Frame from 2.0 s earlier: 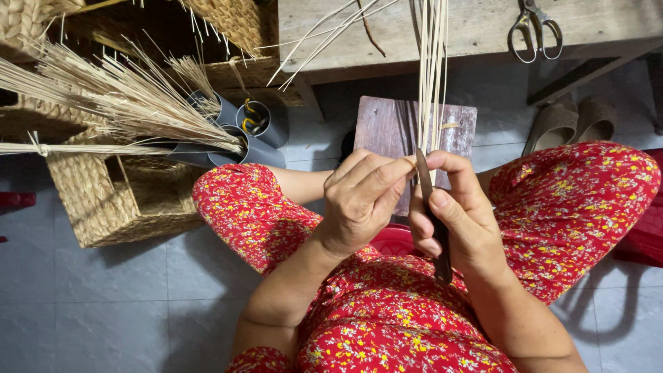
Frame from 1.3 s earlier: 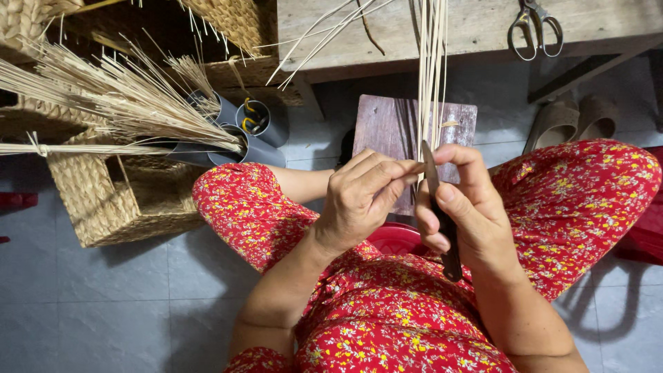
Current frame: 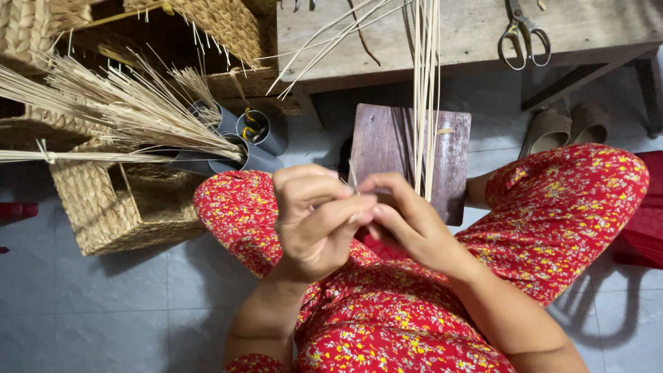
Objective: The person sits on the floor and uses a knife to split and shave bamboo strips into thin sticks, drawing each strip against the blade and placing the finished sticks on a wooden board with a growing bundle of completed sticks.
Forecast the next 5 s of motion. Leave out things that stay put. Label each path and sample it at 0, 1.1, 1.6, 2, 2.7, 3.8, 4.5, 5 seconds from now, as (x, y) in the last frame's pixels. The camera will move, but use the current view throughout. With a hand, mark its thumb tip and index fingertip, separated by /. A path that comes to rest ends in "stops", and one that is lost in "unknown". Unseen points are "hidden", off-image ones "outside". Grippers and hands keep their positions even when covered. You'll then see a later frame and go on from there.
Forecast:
dark-handled knife: (428, 226) (443, 197) (427, 191) hidden hidden hidden (451, 180) hidden
thin bamboo stick: (353, 181) (250, 62) (306, 25) (324, 27) stops
long bamboo strip: hidden hidden hidden hidden hidden hidden (425, 114) (504, 140)
bundle of bamboo strips: (426, 85) (426, 85) (426, 85) (426, 85) (424, 87) (454, 81) (463, 93) (463, 93)
left hand: (379, 206)/(375, 198) (131, 118)/(134, 108) (223, 70)/(222, 63) (263, 60)/(255, 57) (359, 98)/(362, 91) (432, 130)/(429, 132) (422, 125)/(419, 120) (391, 157)/(396, 146)
right hand: (377, 209)/(367, 190) (428, 152)/(426, 142) (414, 164)/(411, 154) (424, 158)/(427, 145) (409, 152)/(430, 151) (436, 138)/(433, 144) (473, 118)/(460, 115) (468, 162)/(462, 132)

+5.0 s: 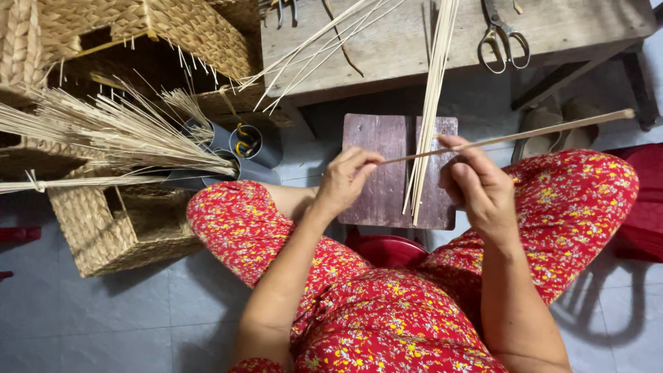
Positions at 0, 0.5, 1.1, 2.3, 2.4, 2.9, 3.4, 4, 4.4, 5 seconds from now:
dark-handled knife: hidden hidden (466, 259) (455, 258) (454, 258) (452, 263) (445, 250) (454, 249) (450, 240) (453, 240)
long bamboo strip: (487, 143) (426, 181) (363, 186) (347, 186) (347, 186) (344, 191) (341, 199) (344, 205) stops
left hand: (378, 164)/(383, 154) (422, 187)/(430, 172) (427, 216)/(426, 204) (425, 217)/(422, 204) (424, 219)/(421, 207) (424, 229)/(423, 221) (421, 221)/(422, 216) (426, 220)/(427, 217) (428, 217)/(425, 213) (417, 218)/(414, 216)
right hand: (453, 166)/(445, 137) (383, 206)/(381, 201) (476, 246)/(446, 203) (466, 244)/(437, 212) (464, 246)/(436, 216) (463, 249)/(445, 234) (451, 238)/(443, 223) (463, 232)/(447, 219) (454, 223)/(445, 213) (459, 228)/(447, 215)

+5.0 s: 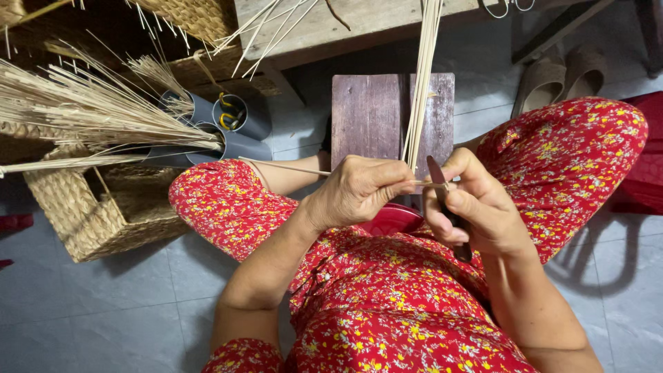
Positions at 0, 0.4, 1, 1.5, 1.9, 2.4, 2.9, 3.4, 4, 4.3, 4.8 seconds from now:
dark-handled knife: (449, 207) (430, 200) (461, 197) (446, 192) (427, 192) (409, 307) (420, 349) (499, 324) (509, 247) (435, 208) (472, 164)
long bamboo strip: (337, 174) (336, 173) (353, 173) (354, 171) (390, 164) (389, 231) (379, 230) (396, 241) (419, 210) (435, 204) (424, 149)
thin bamboo stick: hidden hidden hidden hidden hidden hidden hidden hidden (431, 281) (441, 271) (421, 248)
left hand: (412, 186)/(409, 184) (412, 179)/(416, 177) (398, 179)/(391, 180) (396, 175)/(390, 177) (401, 180)/(398, 167) (379, 228)/(397, 222) (387, 244)/(404, 249) (385, 242)/(388, 222) (389, 209)/(389, 196) (376, 197)/(379, 187) (374, 160)/(374, 155)
right hand: (456, 194)/(442, 182) (435, 184)/(426, 172) (472, 184)/(454, 170) (454, 178)/(436, 167) (430, 185)/(428, 170) (438, 311)/(428, 293) (450, 342)/(438, 332) (518, 314)/(513, 305) (516, 238)/(506, 199) (459, 226)/(441, 201) (489, 143)/(464, 122)

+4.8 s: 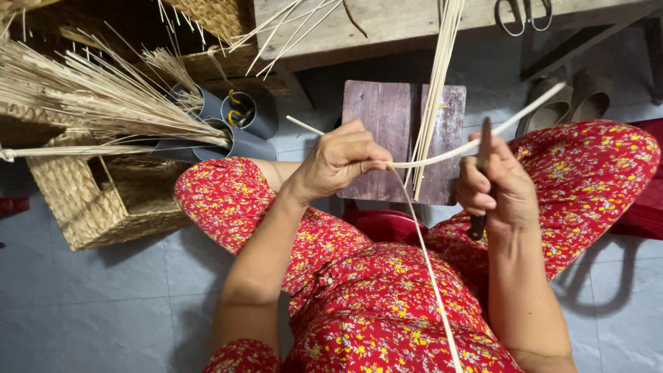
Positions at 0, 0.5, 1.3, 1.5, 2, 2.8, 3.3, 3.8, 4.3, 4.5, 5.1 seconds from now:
dark-handled knife: (482, 178) (446, 197) (431, 185) (434, 183) (437, 159) (399, 128) (411, 126) (456, 114) (522, 89) (509, 103) (469, 144)
long bamboo strip: (435, 160) (477, 161) (493, 142) (495, 128) (511, 118) (376, 142) (378, 155) (373, 182) (323, 163) (322, 122) (411, 98)
thin bamboo stick: (427, 259) (451, 262) (434, 262) (430, 262) (392, 245) (338, 221) (326, 248) (309, 260) (284, 233) (318, 176) (364, 89)
left hand: (384, 168)/(385, 163) (373, 162)/(374, 159) (371, 145)/(375, 142) (369, 146)/(373, 145) (359, 123)/(359, 117) (373, 146)/(391, 163) (374, 163)/(381, 171) (371, 184)/(373, 194) (324, 173)/(332, 181) (326, 136)/(333, 139) (369, 115)/(373, 106)
right hand: (500, 158)/(476, 136) (446, 183)/(428, 161) (427, 167)/(412, 147) (430, 160)/(414, 143) (432, 139)/(425, 118) (411, 142)/(386, 119) (411, 131)/(425, 88) (448, 105)/(476, 65) (527, 62)/(527, 44) (428, 106)/(418, 109) (408, 148)/(403, 153)

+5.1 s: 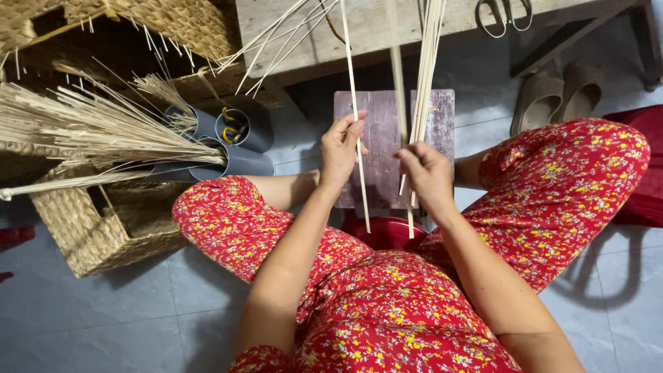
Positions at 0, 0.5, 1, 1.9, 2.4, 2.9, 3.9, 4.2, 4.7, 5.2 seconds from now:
dark-handled knife: (463, 145) (434, 179) (425, 187) (426, 186) (427, 190) (407, 196) (451, 220) (437, 220) (431, 228) (439, 246)
long bamboo strip: (401, 104) (428, 111) (414, 108) (418, 112) (420, 110) (345, 101) (353, 170) (329, 167) (342, 191) (331, 184)
thin bamboo stick: (353, 98) (377, 95) (372, 88) (384, 76) (390, 74) (384, 99) stops
left hand: (361, 123)/(365, 114) (382, 117)/(380, 107) (379, 116)/(375, 109) (383, 101)/(389, 99) (387, 96)/(379, 84) (332, 70)/(346, 62) (303, 165)/(305, 174) (433, 259)/(449, 246) (406, 219)/(411, 209) (402, 206)/(403, 194)
right hand: (402, 153)/(397, 158) (423, 144)/(417, 148) (411, 150)/(405, 154) (414, 150)/(407, 153) (416, 150)/(409, 154) (385, 189)/(387, 196) (426, 225)/(432, 231) (418, 221)/(415, 222) (432, 210)/(405, 191) (446, 244)/(428, 191)

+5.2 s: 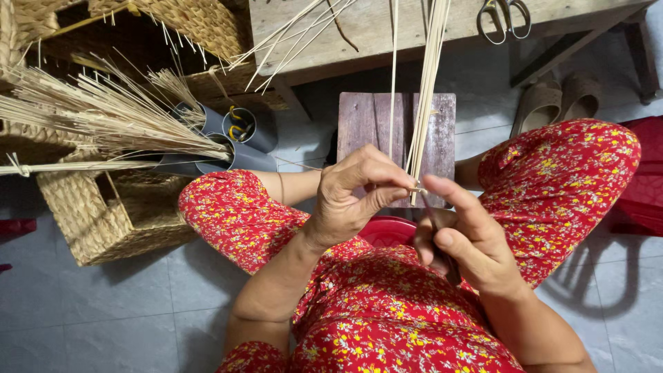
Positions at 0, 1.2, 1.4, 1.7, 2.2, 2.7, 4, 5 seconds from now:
long bamboo strip: (337, 172) (347, 177) (344, 181) (342, 180) (341, 182) (331, 181) (333, 189) (332, 176)
left hand: (404, 195)/(406, 182) (400, 202)/(400, 192) (400, 201)/(401, 191) (401, 201)/(400, 191) (405, 206)/(402, 195) (406, 204)/(401, 195) (405, 210)/(405, 201) (412, 221)/(412, 207)
right hand: (446, 233)/(429, 184) (449, 228)/(420, 194) (448, 230)/(420, 195) (451, 230)/(421, 199) (452, 234)/(424, 209) (446, 234)/(424, 213) (442, 222)/(428, 208) (432, 229)/(428, 219)

